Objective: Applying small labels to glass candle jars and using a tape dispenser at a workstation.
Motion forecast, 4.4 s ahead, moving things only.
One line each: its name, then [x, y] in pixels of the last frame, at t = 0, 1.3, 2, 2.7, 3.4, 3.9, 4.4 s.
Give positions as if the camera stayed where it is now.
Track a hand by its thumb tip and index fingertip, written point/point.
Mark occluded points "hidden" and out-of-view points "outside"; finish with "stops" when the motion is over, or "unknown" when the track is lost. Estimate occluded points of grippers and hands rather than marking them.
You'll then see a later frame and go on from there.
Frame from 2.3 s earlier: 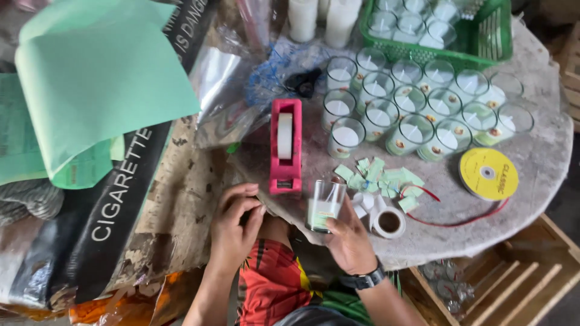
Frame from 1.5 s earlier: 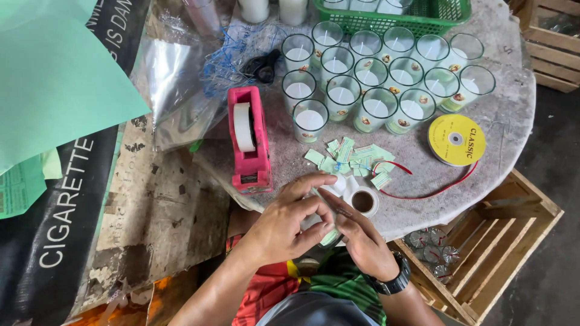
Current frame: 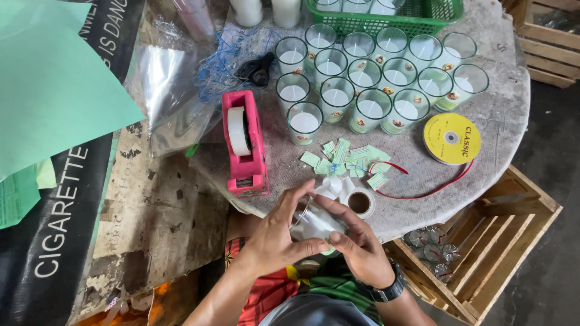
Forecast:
glass candle jar: [317, 225] [300, 171] stops
white sticker roll: [359, 202] [375, 204] [361, 203] [363, 204] [363, 203] [361, 198] [361, 198]
small round picture sticker: hidden [375, 212] hidden hidden hidden hidden [340, 225]
left hand: [327, 246]/[311, 181] [373, 216]/[370, 203] [355, 210]/[350, 205] [353, 214]/[353, 206] [331, 207]/[337, 197] [334, 217]/[342, 207] [320, 223]/[319, 208]
right hand: [332, 236]/[321, 200] [378, 220]/[368, 208] [358, 218]/[360, 213] [357, 220]/[361, 209] [358, 219]/[365, 211] [368, 223]/[358, 216] [346, 226]/[344, 232]

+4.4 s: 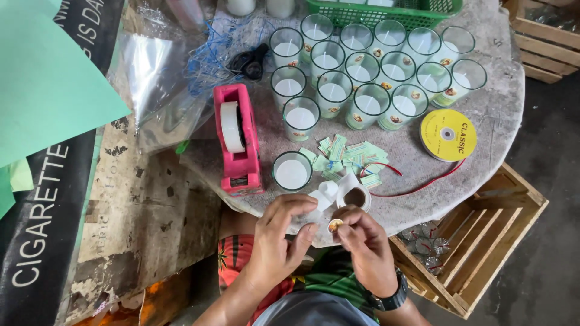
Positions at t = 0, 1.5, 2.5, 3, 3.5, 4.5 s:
glass candle jar: [293, 172] [332, 198] [330, 196] [351, 206] [498, 79] [463, 115]
small round picture sticker: [335, 225] [325, 202] [325, 206] [351, 230] hidden hidden
left hand: [316, 225]/[315, 209] [314, 201]/[313, 208] [324, 207]/[312, 214] [327, 211]/[313, 208] [314, 203]/[310, 196] [325, 203]/[320, 196]
right hand: [341, 227]/[339, 232] [344, 197]/[340, 169] [331, 206]/[338, 168] [347, 228]/[355, 170] [477, 87]/[547, 42] [455, 120]/[497, 92]

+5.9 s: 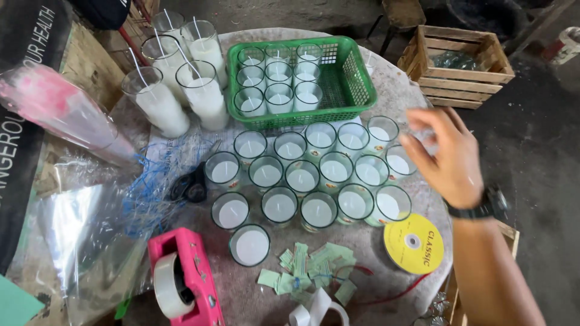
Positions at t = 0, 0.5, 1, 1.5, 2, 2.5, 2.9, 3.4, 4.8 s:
glass candle jar: [307, 96] [311, 94] [347, 68] outside outside outside outside outside outside
small green paper label: hidden hidden hidden hidden [345, 312] [351, 296] outside outside outside
right hand: [401, 136]/[406, 115] [306, 105]/[322, 83] [354, 66]/[363, 52] outside/[279, 305] [347, 296]/[343, 289] [362, 298]/[364, 291] outside outside/[255, 306] outside

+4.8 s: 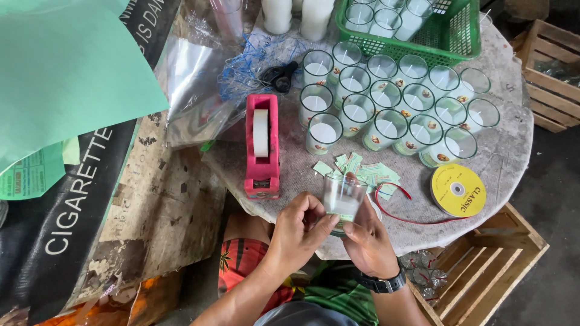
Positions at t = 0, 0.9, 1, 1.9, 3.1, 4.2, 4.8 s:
glass candle jar: [343, 204] [336, 208] [338, 208] [334, 205] [296, 201] [315, 221] [328, 221]
small green paper label: [343, 218] [330, 227] [333, 228] [333, 225] [292, 214] [314, 238] [329, 239]
left hand: [336, 216]/[318, 219] [327, 226]/[336, 206] [328, 224]/[321, 200] [329, 223]/[308, 222] [259, 192]/[257, 196] [300, 248]/[288, 248] [322, 235]/[299, 232]
right hand: [344, 225]/[348, 178] [333, 232]/[346, 180] [339, 230]/[347, 180] [329, 231]/[339, 176] [293, 222]/[305, 175] [315, 245]/[321, 187] [329, 246]/[335, 188]

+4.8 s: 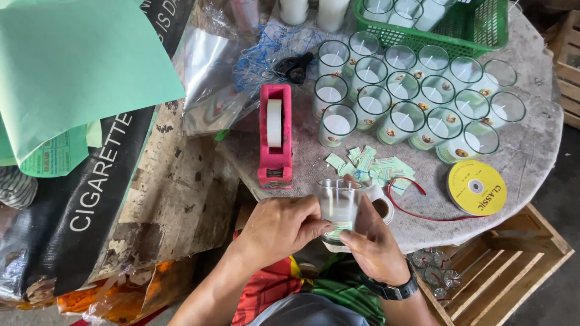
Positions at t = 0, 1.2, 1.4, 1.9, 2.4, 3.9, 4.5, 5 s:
glass candle jar: [338, 210] [333, 200] [321, 195] [321, 192] [321, 193] [338, 228] [331, 223] [341, 226]
small green paper label: [338, 228] [336, 213] [320, 209] [321, 205] [319, 206] [338, 243] [341, 245] [354, 240]
left hand: [332, 224]/[308, 221] [267, 169]/[252, 165] [272, 161]/[269, 162] [271, 189]/[268, 194] [250, 189]/[248, 191] [340, 229]/[342, 224] [340, 232]/[331, 191] [351, 250]/[348, 189]
right hand: [338, 235]/[346, 179] [339, 221]/[332, 180] [322, 216]/[322, 177] [321, 213]/[317, 174] [323, 213]/[324, 177] [339, 242]/[338, 198] [351, 230]/[338, 200] [365, 214]/[344, 200]

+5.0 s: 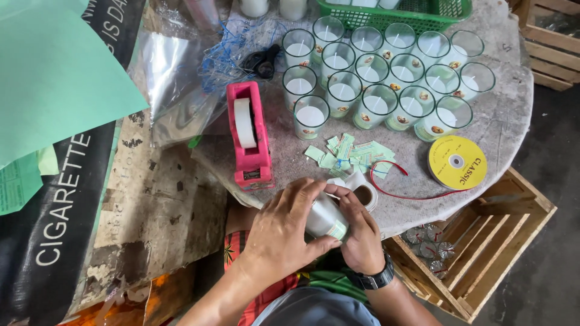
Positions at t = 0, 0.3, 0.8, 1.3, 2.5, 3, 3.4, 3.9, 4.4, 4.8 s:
glass candle jar: [324, 217] [323, 226] [315, 174] [306, 163] stops
white sticker roll: [363, 195] [363, 195] [363, 195] [368, 193] [365, 178] [362, 179] stops
small green paper label: [337, 231] [335, 246] hidden hidden hidden hidden hidden hidden hidden hidden
left hand: [335, 241]/[323, 181] [333, 243]/[321, 189] [318, 185]/[342, 166] [371, 211]/[368, 195] [354, 196]/[339, 187] [367, 246]/[362, 217] [342, 229]/[340, 218] [295, 247]/[288, 246] [255, 242]/[257, 242] [277, 249]/[277, 248]
right hand: [346, 202]/[324, 191] [347, 212]/[332, 196] [382, 209]/[378, 188] [373, 207]/[371, 198] [359, 194]/[364, 183] [391, 219]/[386, 230] [366, 222]/[363, 235] [372, 254]/[366, 261] [374, 261]/[368, 263] [395, 238]/[390, 238]

